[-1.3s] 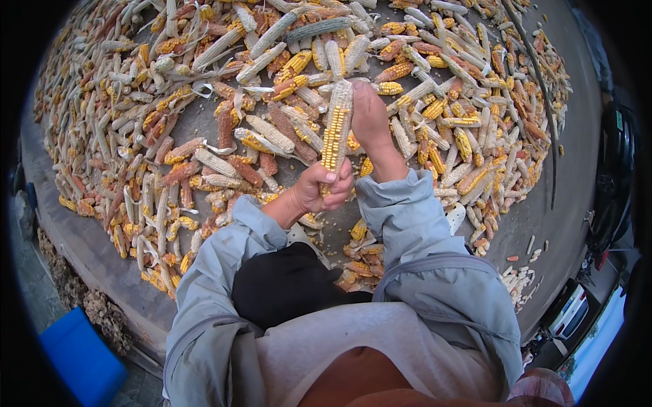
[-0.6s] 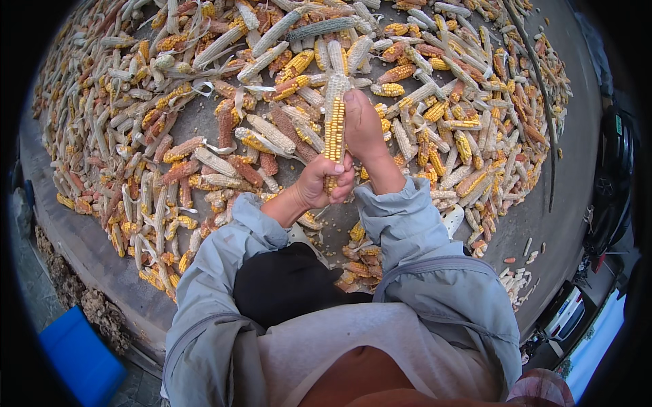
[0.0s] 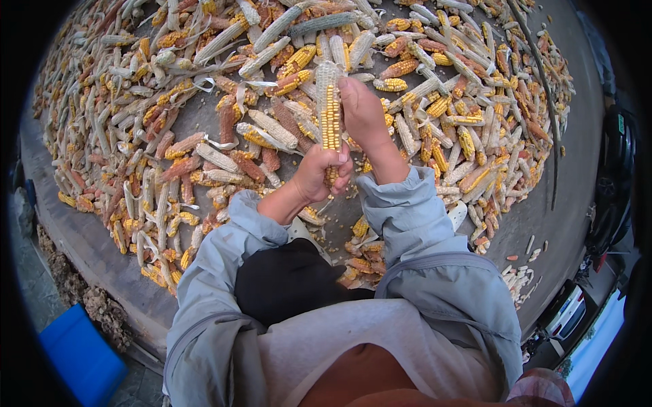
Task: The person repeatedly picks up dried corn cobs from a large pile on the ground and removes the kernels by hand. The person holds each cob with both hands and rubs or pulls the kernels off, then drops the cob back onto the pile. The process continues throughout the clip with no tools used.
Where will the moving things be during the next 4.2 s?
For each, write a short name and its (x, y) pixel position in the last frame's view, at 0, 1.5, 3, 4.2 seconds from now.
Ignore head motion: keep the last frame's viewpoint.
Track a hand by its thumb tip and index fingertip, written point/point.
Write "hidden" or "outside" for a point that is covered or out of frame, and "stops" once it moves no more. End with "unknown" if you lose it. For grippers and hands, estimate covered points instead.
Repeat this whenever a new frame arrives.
long corn cob with yellow kernel rows: (329, 117) (297, 140) (289, 152) (330, 116)
left hand: (342, 156)/(342, 159) (256, 90)/(272, 97) (253, 96)/(264, 101) (352, 156)/(340, 134)
right hand: (343, 82)/(338, 94) (299, 138)/(295, 138) (303, 143)/(298, 158) (313, 98)/(335, 78)

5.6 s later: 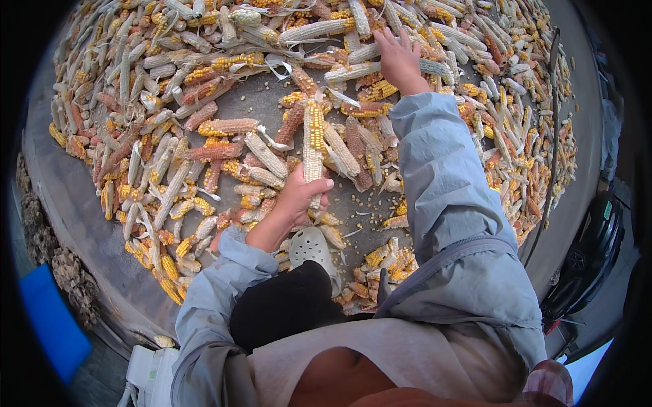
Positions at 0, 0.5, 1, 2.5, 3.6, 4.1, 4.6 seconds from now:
long corn cob with yellow kernel rows: (313, 148) (354, 121) (379, 154) (423, 207) (436, 210) (436, 221) (438, 191)
white corn cob: (371, 50) (421, 95) (405, 127) (479, 198) (474, 209) (477, 204) (486, 219)
left hand: (331, 181)/(323, 170) (370, 159)/(362, 144) (376, 189)/(369, 171) (408, 242)/(408, 216) (428, 246)/(427, 228) (425, 221)/(432, 243) (411, 209)/(418, 192)
right hand: (391, 54)/(378, 31) (414, 89)/(400, 79) (384, 135)/(392, 123) (458, 180)/(454, 178) (462, 202)/(454, 167) (478, 187)/(464, 163) (478, 206)/(466, 181)

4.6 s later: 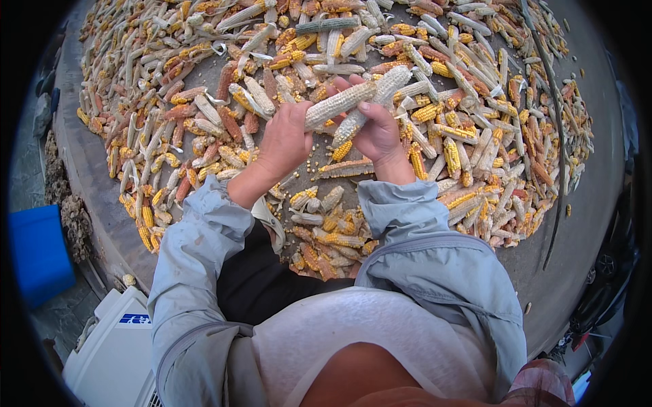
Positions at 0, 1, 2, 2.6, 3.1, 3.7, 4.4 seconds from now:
long corn cob with yellow kernel rows: (336, 106) (297, 101) hidden hidden hidden hidden hidden
white corn cob: (371, 105) (348, 88) hidden hidden hidden hidden hidden
pale corn cob with a few yellow kernels: hidden hidden (144, 131) (133, 129) (138, 126) (159, 129) (138, 107)
bare pale corn cob: hidden hidden hidden hidden (111, 178) (125, 165) (118, 142)
left hand: (308, 129)/(306, 106) (293, 98)/(311, 106) (173, 153)/(168, 147) (138, 132)/(132, 128) (152, 125)/(154, 124) (133, 170)/(130, 167) (154, 139)/(145, 129)
right hand: (367, 100)/(350, 79) (343, 107)/(343, 99) (523, 226)/(531, 211) (312, 112)/(303, 88) (188, 122)/(188, 88) (170, 137)/(174, 133) (152, 112)/(155, 102)

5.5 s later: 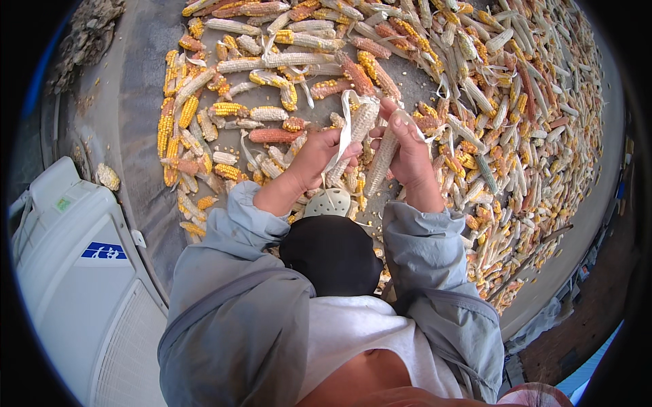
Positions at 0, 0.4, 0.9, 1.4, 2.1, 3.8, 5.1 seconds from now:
pale corn cob with a few yellow kernels: (357, 132) (370, 147) (381, 153) (396, 165) (481, 233) (486, 337) (482, 297)
bare pale corn cob: (384, 155) (372, 164) (382, 167) (399, 181) (471, 276) (481, 358) hidden
bare cream corn cob: (232, 25) (235, 27) (249, 23) (303, 64) (446, 198) (497, 296) hidden
left hand: (362, 148)/(366, 147) (256, 40)/(258, 31) (245, 35)/(240, 32) (278, 81)/(282, 66) (452, 237)/(451, 220) (490, 324)/(497, 315) (491, 286)/(501, 279)
right hand: (396, 115)/(387, 101) (386, 131)/(377, 129) (395, 143)/(394, 139) (417, 151)/(406, 147) (471, 246)/(465, 224) (488, 346)/(495, 334) (393, 396)/(390, 390)

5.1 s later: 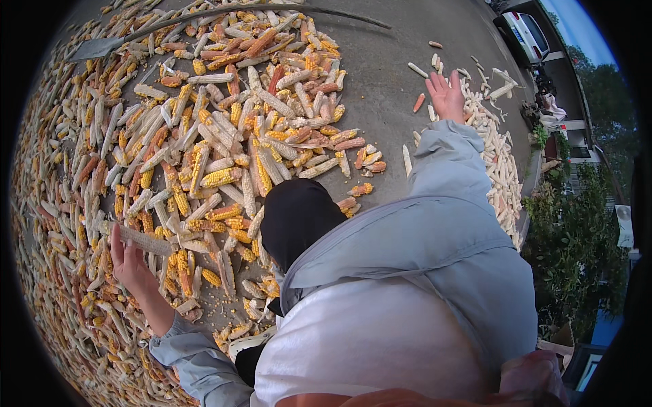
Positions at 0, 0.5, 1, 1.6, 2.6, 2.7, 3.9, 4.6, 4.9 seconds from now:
pale corn cob with a few yellow kernels: (141, 240) (120, 248) (141, 280) (135, 283) (443, 55) hidden hidden hidden hidden
long bare beige corn cob: hidden (214, 282) (214, 282) (214, 282) (214, 282) (214, 282) (199, 263) (194, 263) (176, 272)
white corn cob with yellow-flecked end: hidden hidden hidden hidden hidden hidden (208, 191) (194, 217) (193, 239)
left hand: (126, 242)/(114, 226) (114, 268)/(104, 263) (111, 289)/(117, 279) (98, 299)/(105, 288) (170, 237)/(173, 229) (171, 241)/(175, 234) (193, 255)/(199, 250) (189, 250)/(195, 239) (176, 255)/(173, 246)
right hand: (448, 72)/(440, 74) (152, 259)/(139, 237) (146, 266)/(155, 271) (145, 263)/(141, 258) (411, 66)/(394, 63) (404, 74)/(391, 71) (231, 199)/(227, 200) (186, 204)/(183, 214) (179, 230)/(185, 246)

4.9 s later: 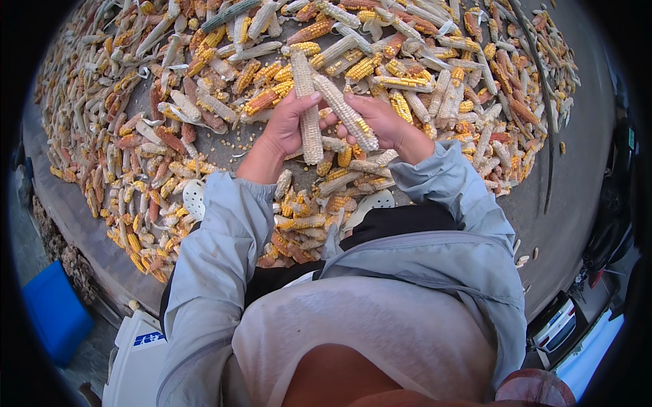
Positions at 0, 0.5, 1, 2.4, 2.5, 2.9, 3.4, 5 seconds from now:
long bare beige corn cob: (307, 107) (283, 96) (262, 101) (274, 111) (279, 110) (338, 116) (527, 211) hidden
white corn cob with yellow-flecked end: (345, 112) (322, 102) (294, 100) (305, 119) (308, 124) (347, 135) (515, 224) hidden
short pale corn cob: (334, 51) (334, 51) (334, 51) (416, 67) (420, 73) (363, 108) (522, 232) hidden
left hand: (319, 95)/(324, 85) (304, 88)/(307, 80) (269, 89)/(273, 78) (282, 105)/(290, 92) (289, 102)/(301, 90) (338, 88)/(342, 83) (378, 89)/(371, 78) (341, 92)/(339, 84)
right hand: (352, 91)/(329, 101) (336, 92)/(320, 103) (327, 75)/(320, 74) (437, 53)/(413, 40) (437, 56)/(409, 46) (360, 116)/(339, 90) (532, 249)/(531, 219) (429, 103)/(443, 98)

